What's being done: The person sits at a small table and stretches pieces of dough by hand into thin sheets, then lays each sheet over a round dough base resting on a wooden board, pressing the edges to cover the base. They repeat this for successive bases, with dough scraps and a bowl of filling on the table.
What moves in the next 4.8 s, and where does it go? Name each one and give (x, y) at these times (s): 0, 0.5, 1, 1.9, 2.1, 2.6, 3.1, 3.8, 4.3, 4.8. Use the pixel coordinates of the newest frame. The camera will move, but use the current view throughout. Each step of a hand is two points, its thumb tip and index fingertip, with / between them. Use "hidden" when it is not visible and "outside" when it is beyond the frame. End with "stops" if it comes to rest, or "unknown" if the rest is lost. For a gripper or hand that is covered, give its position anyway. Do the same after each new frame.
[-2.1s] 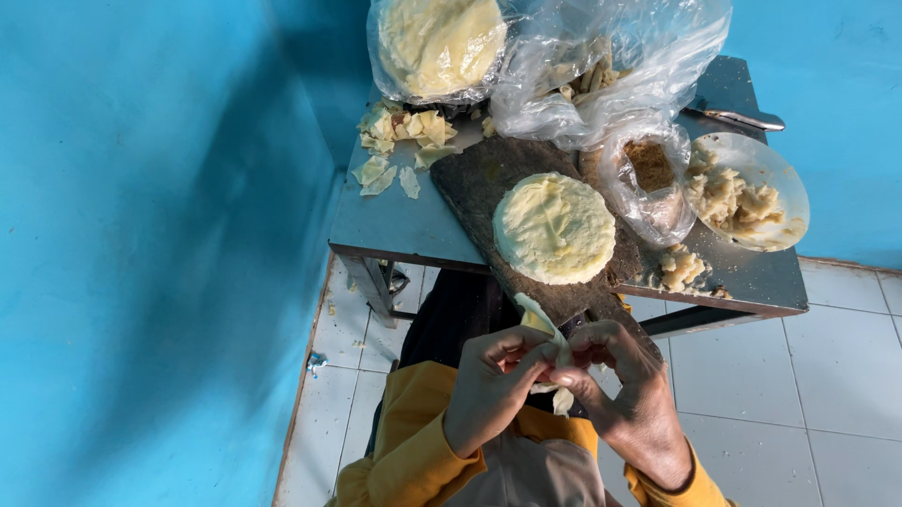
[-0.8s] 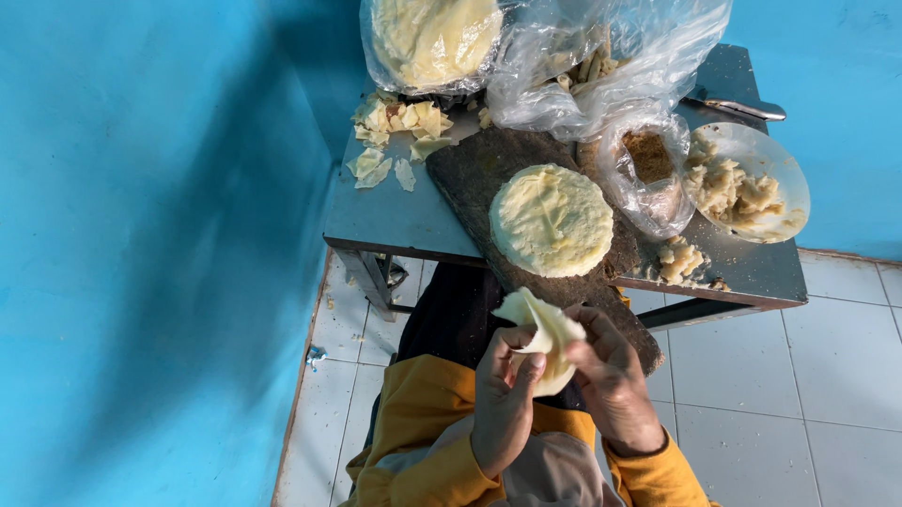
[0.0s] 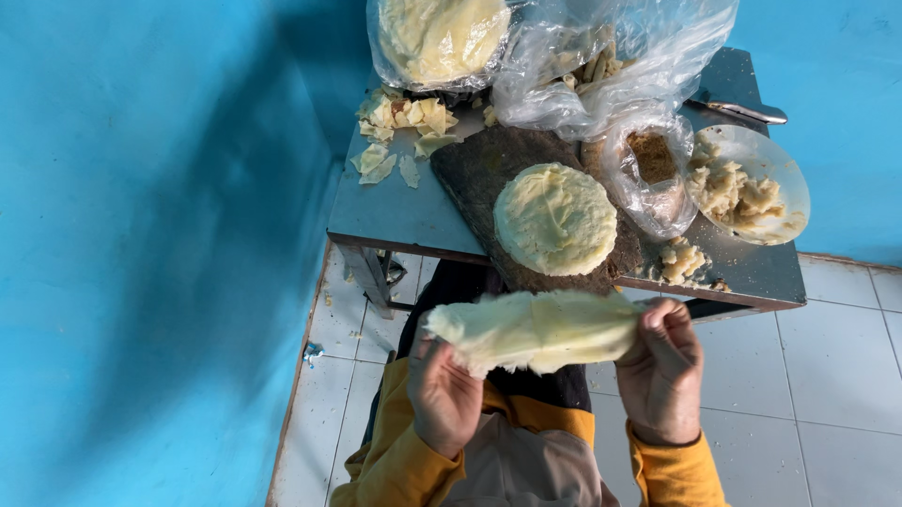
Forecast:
thin round dough sheet: (581, 328) (575, 340) (550, 214) (558, 220) (558, 220) (558, 220) (558, 220) (558, 220) (558, 220) hidden
thin round dough sheet: hidden hidden hidden hidden hidden hidden (586, 362) (628, 323) (573, 333) (558, 220)
thin round dough sheet: (490, 332) (498, 393) (478, 240) (527, 305) (552, 322) (556, 332) (550, 347) (517, 330) (492, 379) (494, 194)
left hand: (443, 339)/(445, 327) (519, 337)/(530, 343) (521, 189)/(512, 188) (561, 237)/(539, 262) (560, 299)/(543, 288) (546, 314)/(561, 313) (542, 345)/(561, 305) (467, 304)/(478, 314) (518, 313)/(530, 315) (518, 192)/(512, 191)
right hand: (651, 315)/(655, 314) (601, 298)/(606, 293) (580, 176)/(583, 169) (552, 323)/(546, 303) (613, 303)/(609, 293) (610, 338)/(626, 323) (608, 349)/(607, 338) (678, 311)/(678, 306) (614, 293)/(615, 286) (584, 187)/(586, 169)

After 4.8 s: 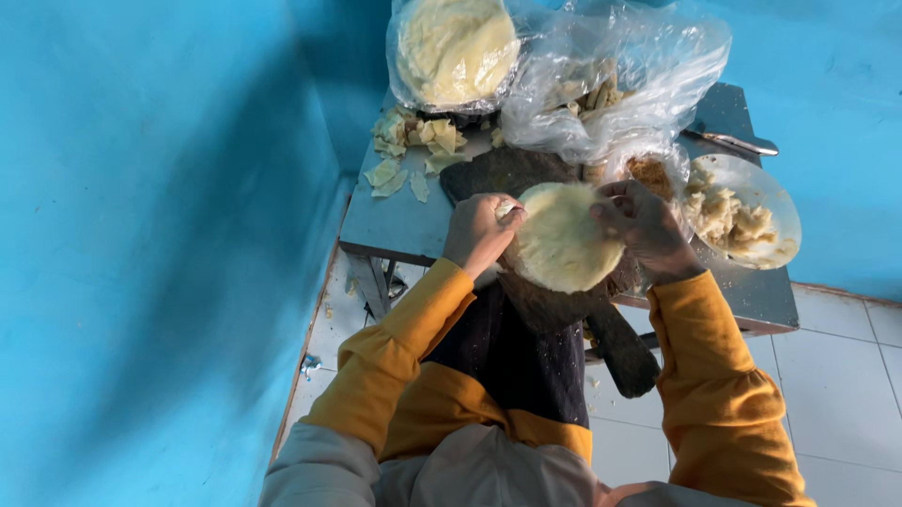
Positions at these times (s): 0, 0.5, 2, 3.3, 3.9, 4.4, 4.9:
thin round dough sheet: (505, 210) (502, 215) (573, 340) (568, 339) (568, 351) (563, 235) (561, 237)
left hand: (528, 209)/(522, 208) (515, 210)/(505, 204) (593, 330)/(614, 329) (566, 345)/(585, 300) (563, 334)/(557, 324) (546, 198)/(535, 194) (522, 207)/(514, 186)
right hand: (591, 206)/(593, 190) (587, 207)/(588, 183) (608, 314)/(587, 302) (582, 342)/(579, 321) (587, 335)/(583, 309) (554, 181)/(554, 171) (554, 178)/(554, 161)

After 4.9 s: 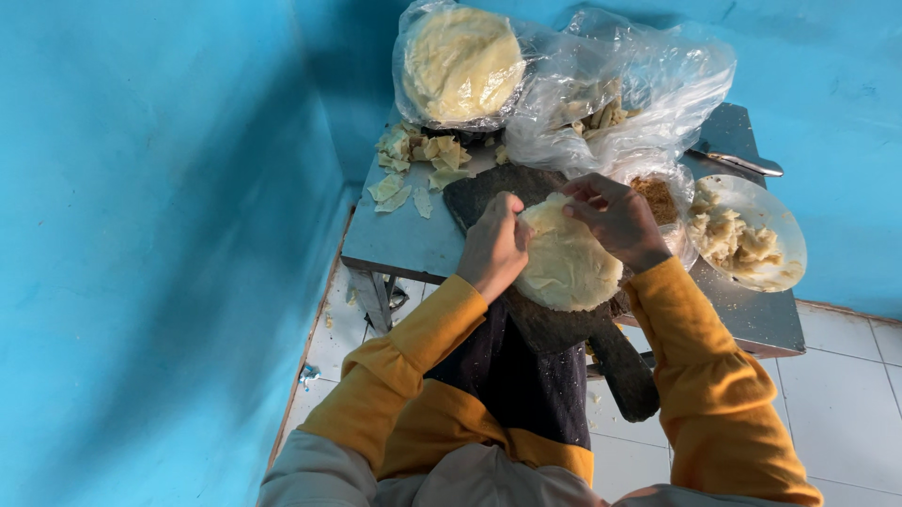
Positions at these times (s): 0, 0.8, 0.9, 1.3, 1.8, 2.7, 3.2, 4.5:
clear plastic bag of dough sheets: (461, 65) (461, 65) (461, 65) (461, 65) (461, 65) (461, 65) (464, 47) (461, 42)
left hand: (528, 229)/(520, 207) (561, 262)/(580, 229) (561, 262)/(581, 228) (566, 274)/(580, 230) (568, 277)/(573, 212) (488, 83)/(458, 28) (429, 23)/outside (427, 45)/(393, 22)
right hand: (562, 201)/(562, 183) (566, 309)/(564, 296) (570, 307)/(565, 296) (570, 328)/(570, 315) (618, 188)/(612, 178) (585, 11)/(555, 16) (488, 26)/(460, 3) (468, 9)/(478, 3)

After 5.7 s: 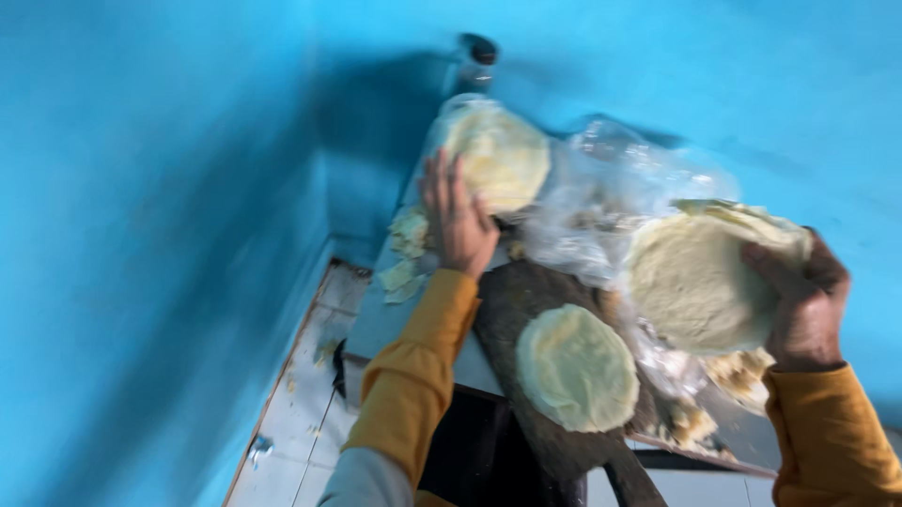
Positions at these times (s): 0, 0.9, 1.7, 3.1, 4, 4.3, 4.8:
small stack of round dough sheets: (709, 277) (577, 481) outside outside outside outside outside
clear plastic bag of dough sheets: (493, 155) (486, 178) stops
left hand: (483, 178)/(462, 128) (483, 404)/(585, 409) (518, 492)/(581, 474) outside outside outside outside
right hand: (753, 253)/(764, 242) outside/(663, 495) outside outside outside outside outside

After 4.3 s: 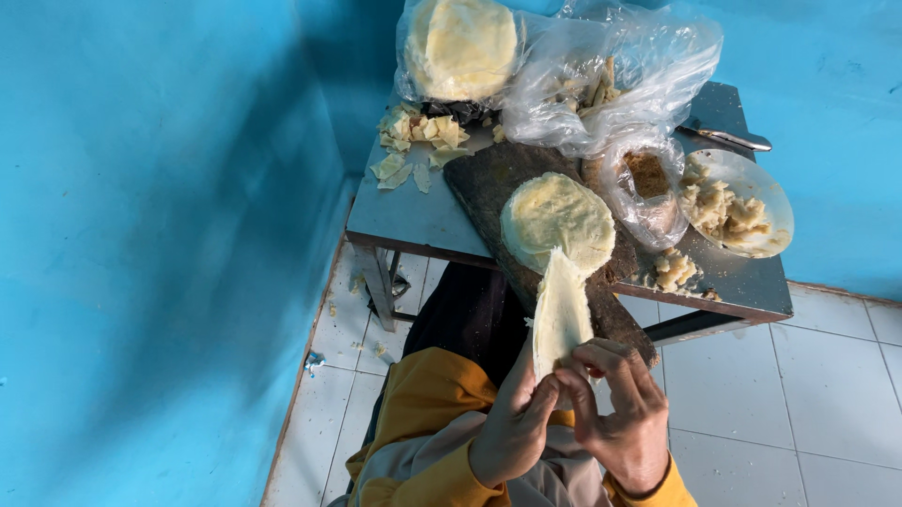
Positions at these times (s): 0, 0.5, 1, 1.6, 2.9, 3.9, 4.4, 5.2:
small stack of round dough sheets: (561, 317) (556, 316) (563, 319) (567, 340) (562, 345) (553, 355) (552, 352) (498, 332)
left hand: (556, 380)/(566, 336) (556, 383)/(559, 340) (565, 371)/(569, 339) (560, 373)/(564, 335) (555, 366)/(558, 329) (546, 353)/(547, 342) (557, 354)/(556, 338) (452, 330)/(469, 316)
right hand: (569, 370)/(579, 356) (570, 369)/(577, 361) (577, 358)/(583, 346) (585, 347)/(590, 340) (562, 358)/(573, 340) (609, 324)/(590, 316) (588, 338)/(593, 335) (675, 286)/(665, 289)

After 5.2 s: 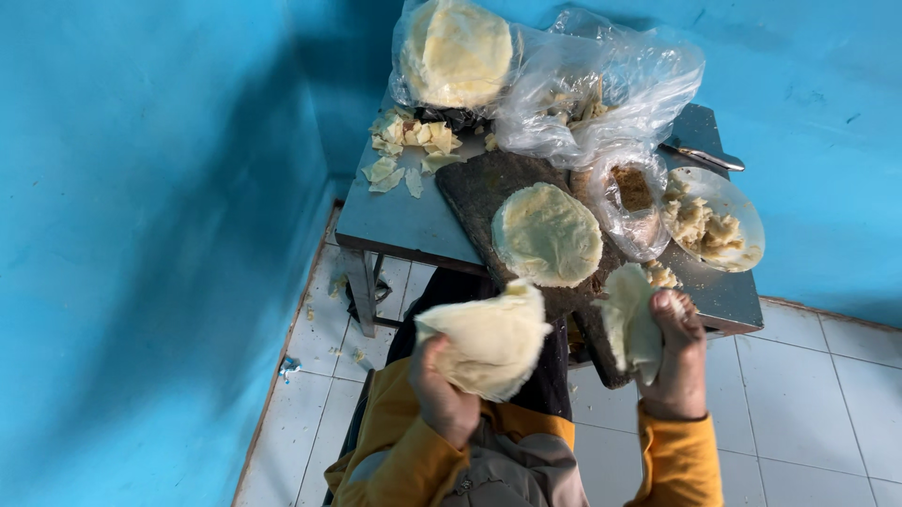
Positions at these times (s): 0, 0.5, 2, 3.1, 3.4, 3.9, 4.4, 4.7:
small stack of round dough sheets: (485, 341) (505, 388) (516, 351) (514, 347) stops
thin round dough sheet: (631, 321) (542, 229) stops
left hand: (439, 338)/(456, 324) (506, 311)/(507, 275) (536, 287)/(523, 245) stops
right hand: (658, 300)/(648, 302) (568, 186)/(559, 184) (546, 274)/(549, 261) (547, 266)/(548, 262) (554, 266)/(556, 260) (554, 273)/(551, 265) (555, 266)/(550, 261) (567, 276)/(562, 275)

